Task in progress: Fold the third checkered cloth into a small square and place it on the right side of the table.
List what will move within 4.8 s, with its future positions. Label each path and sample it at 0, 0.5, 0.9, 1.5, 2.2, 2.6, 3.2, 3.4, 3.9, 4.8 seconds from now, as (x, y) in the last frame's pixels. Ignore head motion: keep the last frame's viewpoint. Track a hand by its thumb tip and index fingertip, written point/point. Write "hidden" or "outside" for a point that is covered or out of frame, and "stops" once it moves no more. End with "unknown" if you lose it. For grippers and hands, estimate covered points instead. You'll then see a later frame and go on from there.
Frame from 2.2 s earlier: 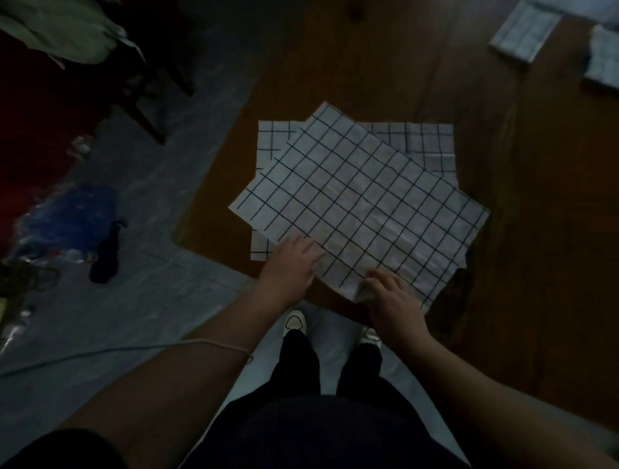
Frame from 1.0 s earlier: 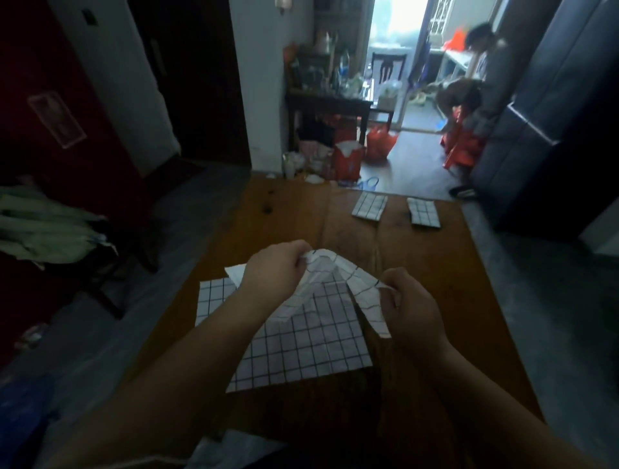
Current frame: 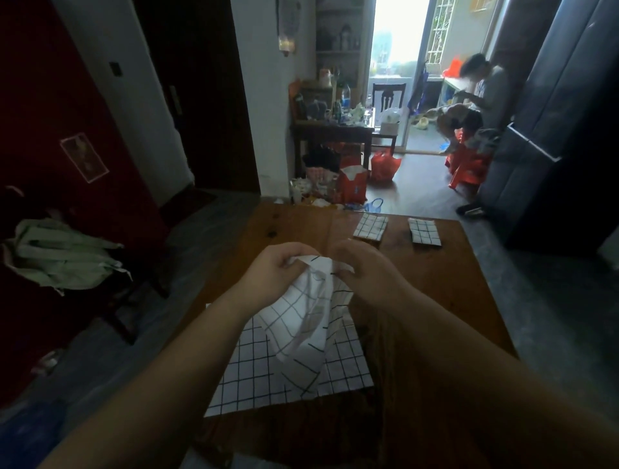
white checkered cloth: (308, 314) (300, 313) (325, 311) (343, 316) (312, 310) (290, 298) (255, 270) (250, 270) (268, 288) (342, 301)
left hand: (306, 258)/(319, 257) (282, 265)/(290, 246) (291, 254)/(297, 253) (317, 261)/(321, 265) (316, 258)/(318, 261) (287, 232)/(291, 234) (224, 197)/(229, 200) (217, 202)/(221, 205) (215, 224)/(221, 224) (285, 274)/(298, 257)
right hand: (336, 273)/(330, 250) (322, 270)/(319, 274) (341, 265)/(344, 276) (354, 275)/(351, 283) (323, 264)/(322, 272) (321, 267)/(318, 272) (324, 275)/(316, 277) (333, 279)/(322, 283) (351, 277)/(342, 281) (376, 269)/(363, 270)

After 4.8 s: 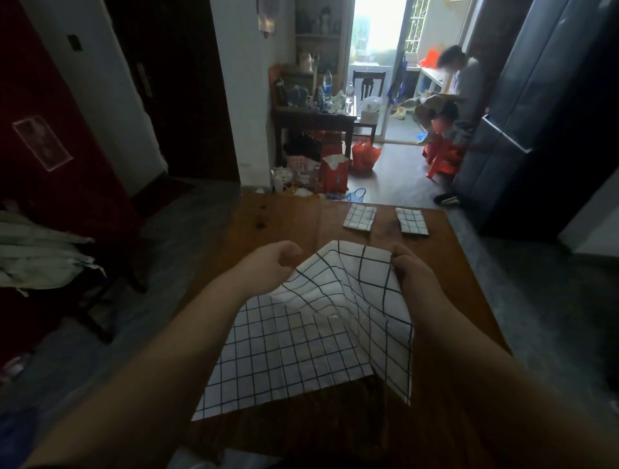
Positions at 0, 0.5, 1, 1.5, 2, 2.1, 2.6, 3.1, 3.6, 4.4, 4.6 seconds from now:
white checkered cloth: (353, 295) (368, 297) (324, 286) (304, 286) (298, 295) (299, 289) (305, 270) (268, 296) (289, 291) (276, 280) (271, 291)
left hand: (290, 269)/(303, 251) (337, 255)/(341, 256) (321, 243)/(325, 251) (307, 241)/(297, 259) (320, 233)/(325, 245) (317, 225)/(324, 235) (286, 200)/(298, 206) (232, 235)/(239, 237) (231, 251)/(238, 245) (286, 241)/(288, 243) (290, 241)/(291, 242)
right hand: (388, 262)/(376, 264) (400, 265)/(391, 262) (389, 247)/(384, 237) (342, 284)/(328, 275) (324, 273)/(334, 236) (327, 275)/(340, 237) (336, 271)/(350, 241) (325, 285)/(335, 261) (345, 258)/(338, 249) (300, 257)/(297, 239) (296, 251)/(293, 248)

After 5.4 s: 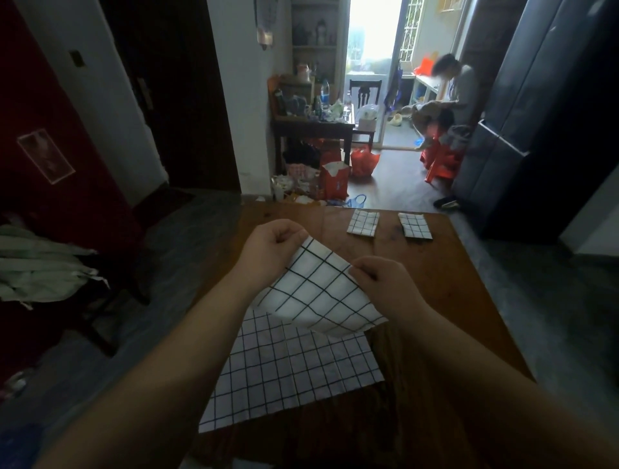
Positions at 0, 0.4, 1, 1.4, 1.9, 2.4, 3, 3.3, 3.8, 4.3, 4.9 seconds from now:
white checkered cloth: (317, 292) (300, 285) (300, 298) (302, 307) (297, 303) (313, 300) (349, 292) (352, 291) (339, 300) (336, 304) (332, 304)
left hand: (302, 232)/(307, 239) (276, 224)/(283, 230) (251, 236)/(260, 247) (255, 239)/(264, 249) (310, 251)/(314, 261) (291, 239)/(287, 236) (297, 267)/(308, 281) (307, 281)/(310, 269) (296, 276)/(299, 271) (292, 281)/(298, 273) (293, 285)/(299, 282)
right hand: (350, 267)/(347, 275) (361, 292)/(355, 302) (369, 273)/(358, 278) (364, 278)/(358, 280) (329, 293)/(324, 275) (332, 290)/(348, 300) (367, 259)/(362, 262) (376, 272)/(371, 260) (373, 280)/(368, 270) (376, 280)/(370, 274) (375, 283)/(369, 285)

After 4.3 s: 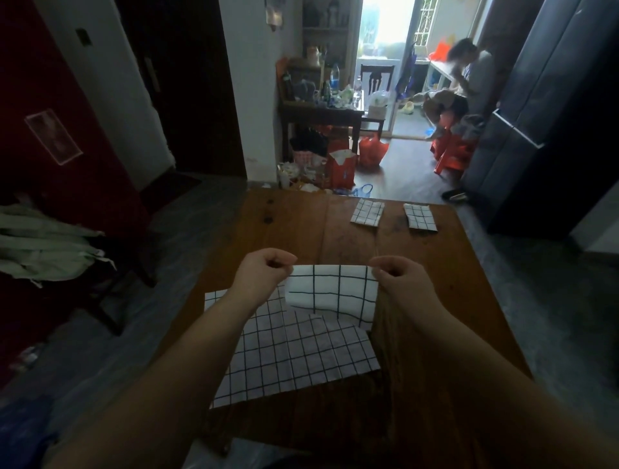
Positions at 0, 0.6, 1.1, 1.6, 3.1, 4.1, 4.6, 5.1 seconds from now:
white checkered cloth: (333, 292) (330, 291) (322, 294) (298, 294) (368, 402) outside outside outside
left hand: (290, 268)/(297, 259) (292, 271)/(297, 268) (310, 283)/(313, 280) (290, 270)/(299, 277) (393, 342)/(394, 362) outside outside outside
right hand: (375, 269)/(369, 263) (373, 272)/(367, 274) (349, 258)/(347, 264) (340, 265)/(336, 277) (405, 365)/(409, 387) outside outside outside

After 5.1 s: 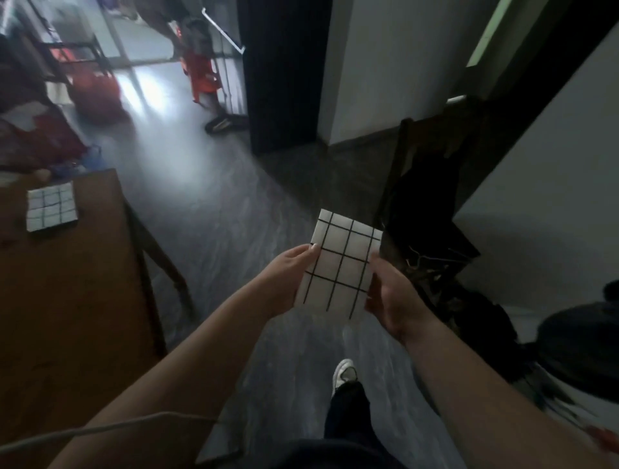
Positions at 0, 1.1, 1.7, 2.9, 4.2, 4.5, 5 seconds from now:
white checkered cloth: (339, 266) (169, 110) (86, 75) outside outside stops
left hand: (317, 248)/(329, 254) (145, 98)/(149, 103) (69, 67)/(68, 66) outside outside outside (93, 89)/(114, 91)
right hand: (372, 249)/(351, 256) (177, 90)/(175, 95) (93, 56)/(90, 58) outside outside outside (48, 86)/(54, 91)

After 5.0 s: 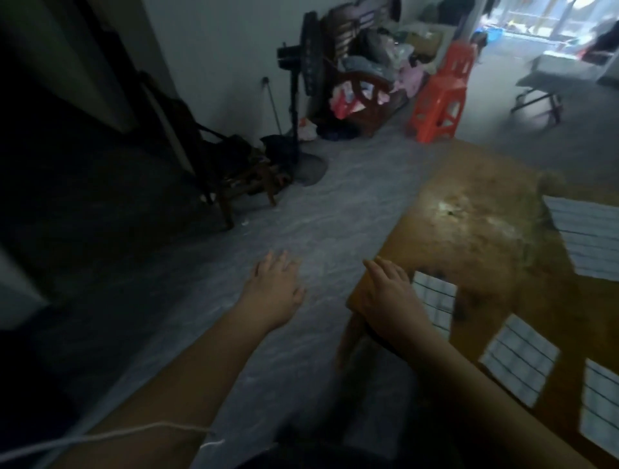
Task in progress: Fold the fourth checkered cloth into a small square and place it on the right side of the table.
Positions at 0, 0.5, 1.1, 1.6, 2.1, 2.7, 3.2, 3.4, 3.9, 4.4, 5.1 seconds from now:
left hand: (304, 284)/(295, 252) (246, 219)/(243, 196) (297, 131)/(298, 116) (342, 99)/(346, 90) (396, 71)/(404, 65) (467, 60)/(476, 56) (520, 60)/(536, 60) (537, 65)/(556, 67) (595, 102)/(618, 108) (618, 151)/outside outside
right hand: (359, 286)/(367, 252) (287, 215)/(295, 192) (318, 125)/(328, 111) (355, 97)/(368, 88) (408, 77)/(422, 72) (478, 62)/(495, 59) (523, 63)/(541, 65) (536, 68)/(556, 69) (585, 104)/(606, 110) (597, 147)/(609, 159) (598, 205)/(606, 219)

